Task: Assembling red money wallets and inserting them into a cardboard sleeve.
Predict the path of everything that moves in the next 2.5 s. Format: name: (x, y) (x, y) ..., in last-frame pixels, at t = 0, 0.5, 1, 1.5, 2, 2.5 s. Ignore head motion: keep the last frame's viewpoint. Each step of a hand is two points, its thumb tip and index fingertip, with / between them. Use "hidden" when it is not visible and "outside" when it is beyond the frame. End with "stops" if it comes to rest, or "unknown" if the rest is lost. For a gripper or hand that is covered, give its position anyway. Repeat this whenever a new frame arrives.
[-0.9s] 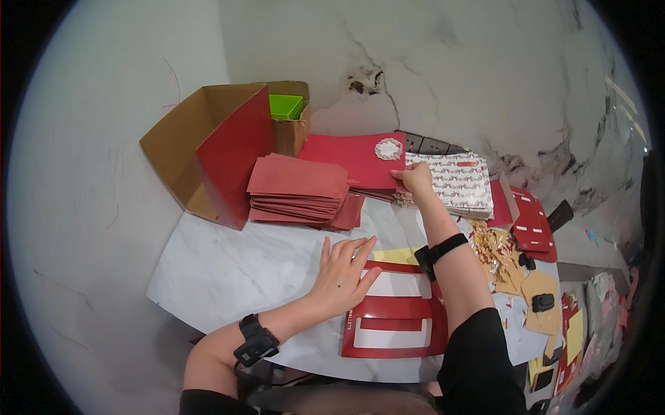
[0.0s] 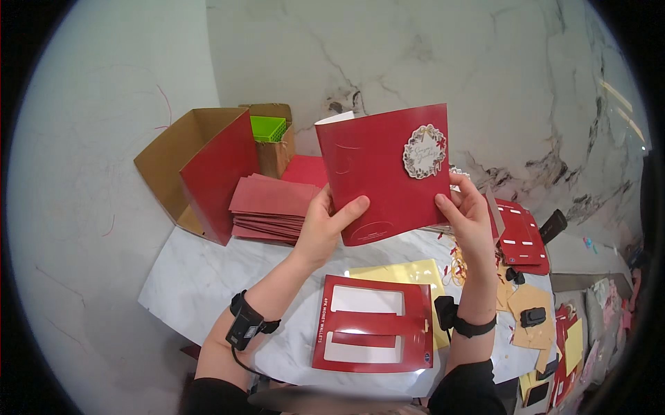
red money wallet card with white emblem: (384, 174) (371, 190) (373, 207) (350, 191) (386, 114) (384, 145)
left hand: (363, 199)/(359, 179) (363, 201)/(369, 182) (366, 203)/(383, 197) (350, 185)/(371, 182) (378, 138)/(379, 116) (367, 174)/(377, 144)
right hand: (439, 196)/(439, 176) (386, 218)/(406, 179) (388, 223)/(380, 204) (377, 232)/(393, 223) (264, 368)/(256, 352) (229, 391)/(227, 376)

